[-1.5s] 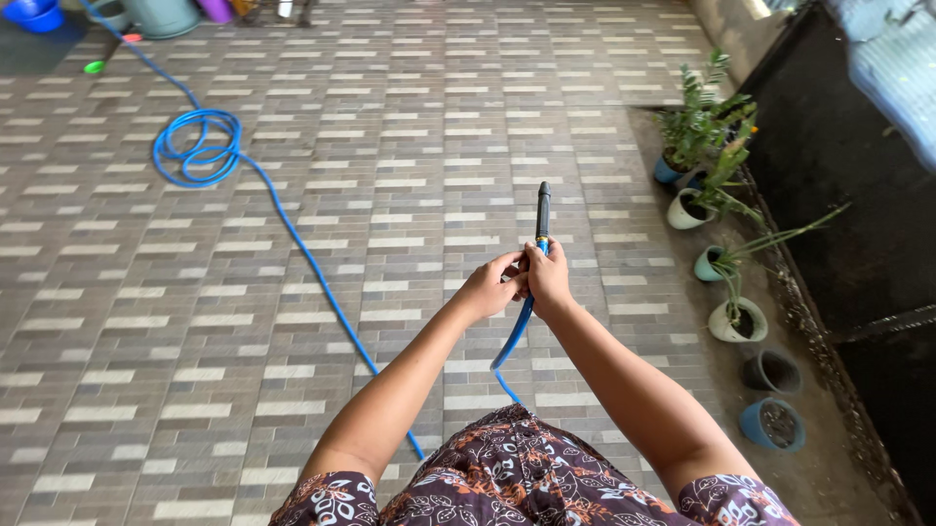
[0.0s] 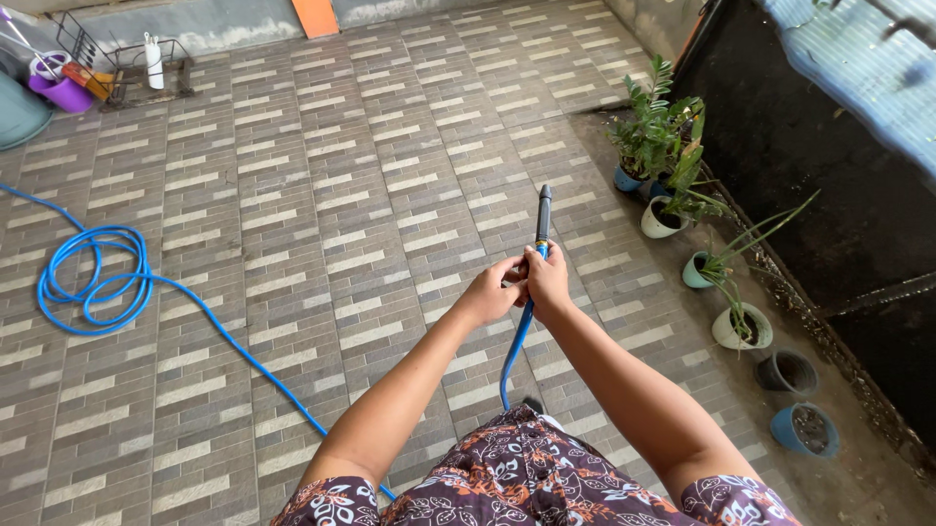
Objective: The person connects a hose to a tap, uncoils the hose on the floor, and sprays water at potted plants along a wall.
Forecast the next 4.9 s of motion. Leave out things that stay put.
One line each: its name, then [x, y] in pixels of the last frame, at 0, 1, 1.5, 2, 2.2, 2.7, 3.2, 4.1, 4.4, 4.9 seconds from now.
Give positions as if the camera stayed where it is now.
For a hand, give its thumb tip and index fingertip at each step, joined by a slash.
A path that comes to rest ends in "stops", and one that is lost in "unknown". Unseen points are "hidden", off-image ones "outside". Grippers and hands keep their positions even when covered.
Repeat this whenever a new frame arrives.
blue garden hose with spray nozzle: [543, 248] [537, 156] [529, 127] [511, 90] [500, 83] [495, 64] [511, 45] outside outside outside
left hand: [529, 281]/[530, 260] [528, 178]/[526, 165] [518, 147]/[519, 136] [497, 111]/[501, 102] [488, 100]/[494, 90] [481, 81]/[484, 72] [499, 61]/[502, 52] [470, 14]/[475, 11] outside outside
right hand: [529, 248]/[533, 242] [525, 157]/[528, 156] [519, 127]/[522, 127] [499, 89]/[505, 89] [490, 82]/[496, 84] [485, 65]/[490, 65] [501, 47]/[506, 46] outside/[484, 1] outside outside

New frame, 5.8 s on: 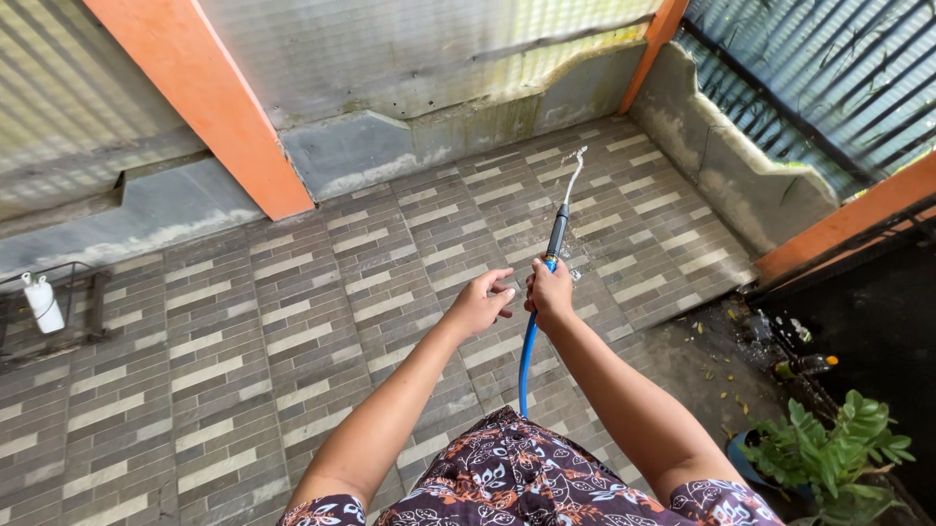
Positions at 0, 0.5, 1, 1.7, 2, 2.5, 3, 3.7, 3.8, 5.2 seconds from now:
blue garden hose with spray nozzle: [550, 264] [553, 240] [520, 220] [497, 190] [518, 180] [533, 144] [519, 132] [483, 127] [481, 125] [482, 137]
left hand: [511, 291]/[511, 270] [515, 269]/[517, 251] [476, 248]/[484, 233] [444, 212]/[453, 201] [465, 199]/[471, 186] [502, 162]/[507, 151] [505, 145]/[515, 145] [476, 144]/[486, 152] [472, 140]/[483, 147] [466, 144]/[478, 153]
right hand: [536, 261]/[540, 258] [541, 236]/[545, 235] [507, 214]/[513, 214] [487, 182]/[490, 185] [506, 173]/[507, 177] [524, 136]/[525, 142] [513, 123]/[507, 130] [475, 114]/[467, 123] [474, 113]/[465, 122] [477, 122]/[463, 130]

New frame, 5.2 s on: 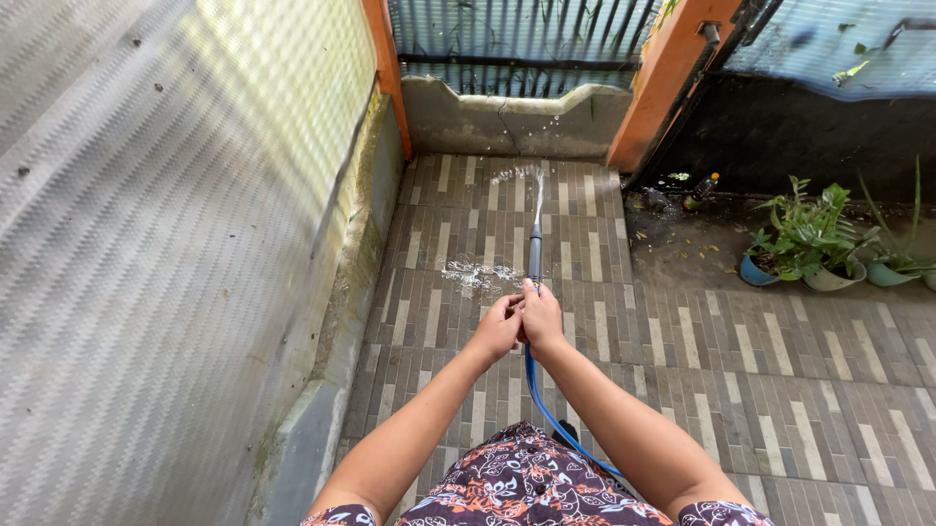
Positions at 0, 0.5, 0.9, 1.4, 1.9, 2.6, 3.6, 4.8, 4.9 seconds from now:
blue garden hose with spray nozzle: [535, 285] [532, 283] [534, 282] [551, 286] [543, 284] [539, 280] [564, 299] [660, 320] [667, 320]
left hand: [522, 304]/[526, 299] [529, 306]/[527, 299] [519, 307]/[521, 301] [529, 307]/[531, 300] [532, 305]/[537, 301] [533, 303]/[537, 301] [554, 302]/[558, 302] [655, 323]/[658, 328] [660, 324]/[661, 329]
right hand: [526, 280]/[523, 297] [533, 276]/[525, 289] [535, 277]/[528, 292] [545, 282]/[533, 285] [546, 282]/[533, 283] [542, 277]/[533, 286] [564, 298]/[554, 308] [662, 321]/[651, 331] [669, 321]/[658, 332]

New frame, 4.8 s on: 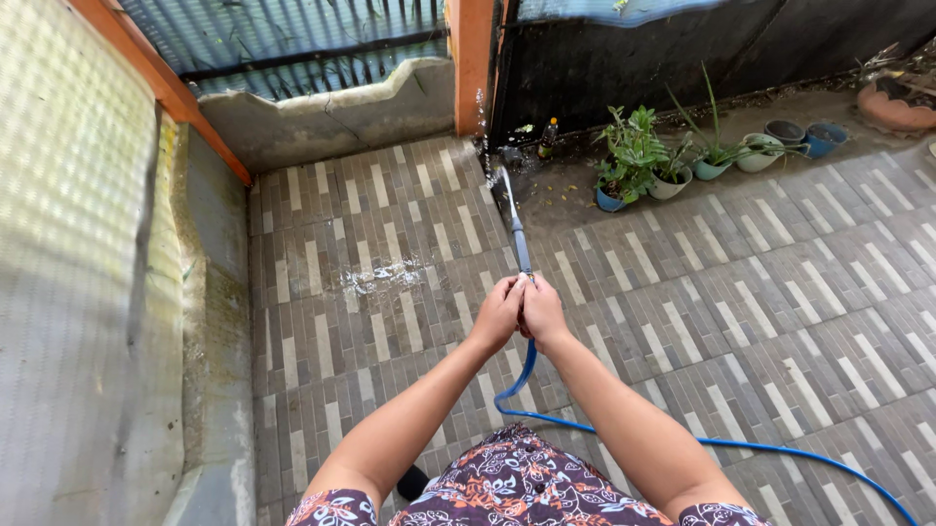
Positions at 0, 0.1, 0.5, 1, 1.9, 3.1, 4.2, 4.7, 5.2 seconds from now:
blue garden hose with spray nozzle: [525, 275] [531, 273] [540, 276] [553, 303] [523, 283] [490, 281] [471, 300] [444, 322] [413, 324]
left hand: [521, 279]/[529, 282] [527, 278]/[533, 282] [538, 276]/[545, 296] [553, 307]/[554, 324] [525, 289]/[526, 311] [496, 290]/[496, 278] [452, 299]/[448, 292] [412, 306]/[411, 298] [382, 303]/[384, 295]
right hand: [525, 275]/[516, 288] [531, 273]/[523, 287] [541, 278]/[537, 294] [555, 303]/[548, 307] [528, 277]/[520, 282] [485, 224]/[494, 213] [459, 246]/[470, 236] [422, 265]/[434, 254] [382, 270]/[392, 256]

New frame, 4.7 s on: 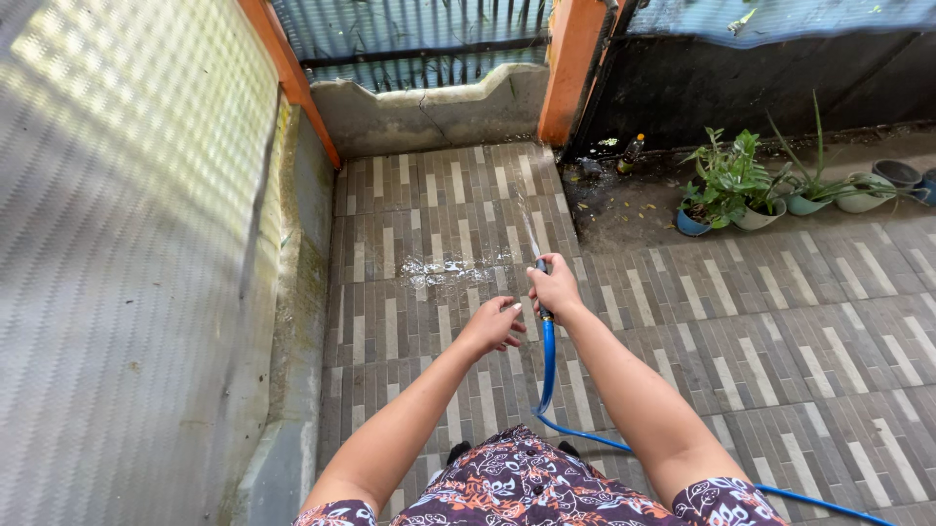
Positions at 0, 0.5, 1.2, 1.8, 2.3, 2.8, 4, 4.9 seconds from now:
blue garden hose with spray nozzle: [547, 324] [518, 322] [485, 318] [523, 321] [548, 342] [577, 360] [625, 357] [564, 371]
left hand: [518, 305]/[512, 298] [489, 299]/[487, 292] [450, 303]/[449, 294] [464, 310]/[469, 304] [492, 324]/[498, 321] [521, 330]/[525, 329] [571, 335]/[573, 334] [511, 364]/[514, 361]
right hand: [532, 267]/[542, 258] [495, 267]/[504, 256] [455, 265]/[463, 252] [507, 270]/[519, 261] [537, 292]/[548, 285] [565, 306]/[576, 298] [604, 304]/[611, 297] [517, 332]/[519, 318]

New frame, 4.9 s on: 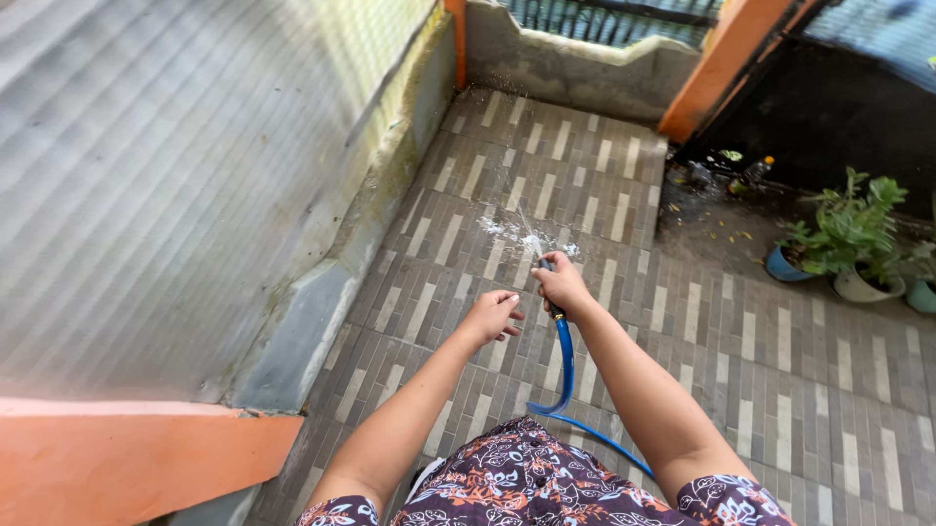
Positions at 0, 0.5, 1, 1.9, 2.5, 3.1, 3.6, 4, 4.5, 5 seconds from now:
blue garden hose with spray nozzle: [562, 323] [535, 330] [509, 358] [450, 361] [527, 437] [597, 515] [648, 522] [658, 520] [641, 517] [643, 521]
left hand: [516, 297]/[521, 299] [478, 315]/[484, 315] [440, 334]/[448, 332] [396, 344]/[409, 344] [464, 383]/[472, 387] [555, 451]/[558, 453] [605, 467]/[606, 466] [613, 467]/[613, 468] [603, 450]/[605, 451] [613, 454]/[613, 456]
right hand: [533, 271]/[540, 262] [508, 285]/[516, 274] [487, 310]/[496, 298] [445, 297]/[460, 286] [529, 383]/[546, 374] [614, 457]/[631, 453] [663, 463]/[678, 457] [675, 461]/[690, 456] [662, 456]/[678, 452] [680, 460]/[698, 458]

